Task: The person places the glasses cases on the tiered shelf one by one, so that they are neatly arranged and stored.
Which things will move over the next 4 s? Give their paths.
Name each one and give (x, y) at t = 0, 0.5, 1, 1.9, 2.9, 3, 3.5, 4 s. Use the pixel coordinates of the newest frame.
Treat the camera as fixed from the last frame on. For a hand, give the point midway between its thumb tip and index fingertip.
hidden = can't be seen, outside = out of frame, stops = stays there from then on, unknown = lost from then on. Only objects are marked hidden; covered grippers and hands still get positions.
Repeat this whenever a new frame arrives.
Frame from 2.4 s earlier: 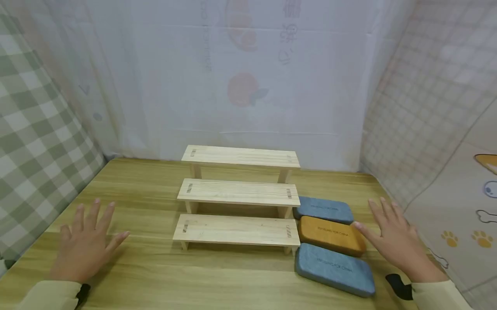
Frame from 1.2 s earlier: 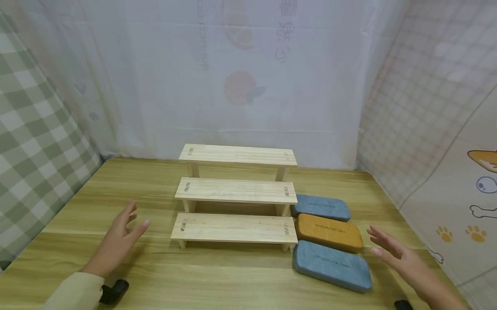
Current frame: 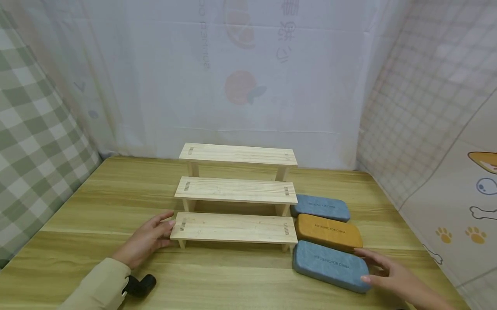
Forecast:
blue glasses case: (332, 265) (331, 265) (331, 265) (341, 244) (306, 181) (300, 175) (274, 156) (255, 147)
right hand: (366, 262) (360, 268) (359, 269) (370, 247) (332, 183) (327, 178) (300, 158) (280, 146)

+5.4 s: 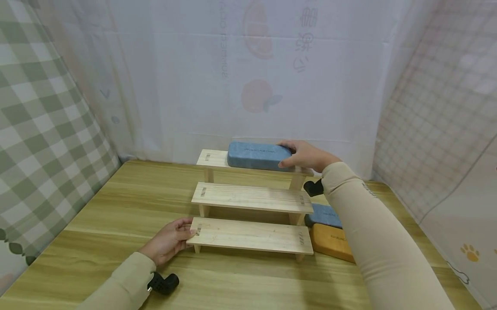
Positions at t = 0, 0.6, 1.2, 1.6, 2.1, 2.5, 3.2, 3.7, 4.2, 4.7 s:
orange glasses case: (338, 242) (338, 242) (338, 242) (338, 242) (338, 242) (338, 242) (346, 245) (346, 244) (349, 245) (360, 242)
right hand: (280, 155) (298, 145) (347, 167) (367, 189) (380, 214) (379, 234) (374, 246) (371, 248) (376, 247) (390, 245)

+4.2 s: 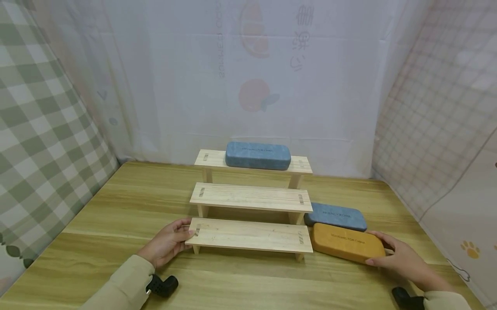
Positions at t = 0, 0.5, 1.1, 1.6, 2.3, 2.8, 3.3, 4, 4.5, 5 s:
orange glasses case: (349, 244) (359, 240) (355, 220) (333, 203) (288, 191) (269, 189) (259, 190) (255, 191) stops
right hand: (376, 245) (390, 243) (385, 224) (362, 207) (314, 193) (295, 189) (285, 190) stops

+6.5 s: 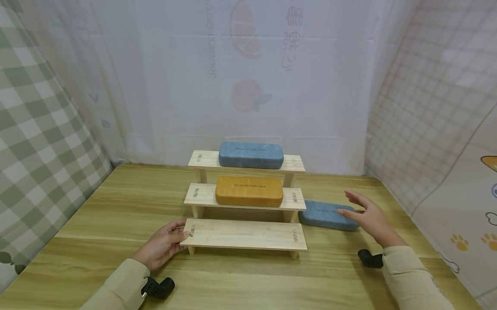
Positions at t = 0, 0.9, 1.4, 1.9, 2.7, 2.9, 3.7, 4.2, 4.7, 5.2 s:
blue glasses case: (329, 215) (329, 215) (329, 215) (329, 215) (337, 211) (340, 209) (351, 212) (334, 227) (307, 239) (283, 238)
right hand: (349, 200) (353, 215) (351, 216) (351, 218) (357, 213) (361, 212) (374, 210) (358, 220) (329, 226) (306, 229)

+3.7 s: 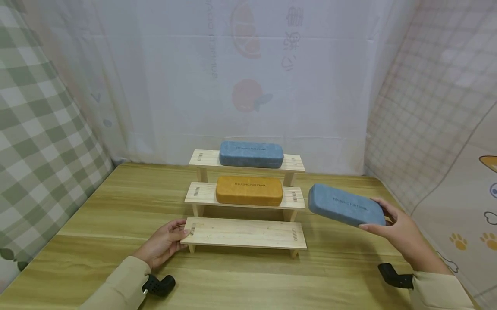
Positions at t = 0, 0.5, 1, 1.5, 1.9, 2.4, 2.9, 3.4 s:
blue glasses case: (347, 207) (330, 216) (304, 224) (283, 228) (268, 228) (256, 228) (249, 229) (248, 228)
right hand: (373, 210) (357, 219) (329, 225) (306, 228) (291, 229) (278, 228) (271, 228) (270, 229)

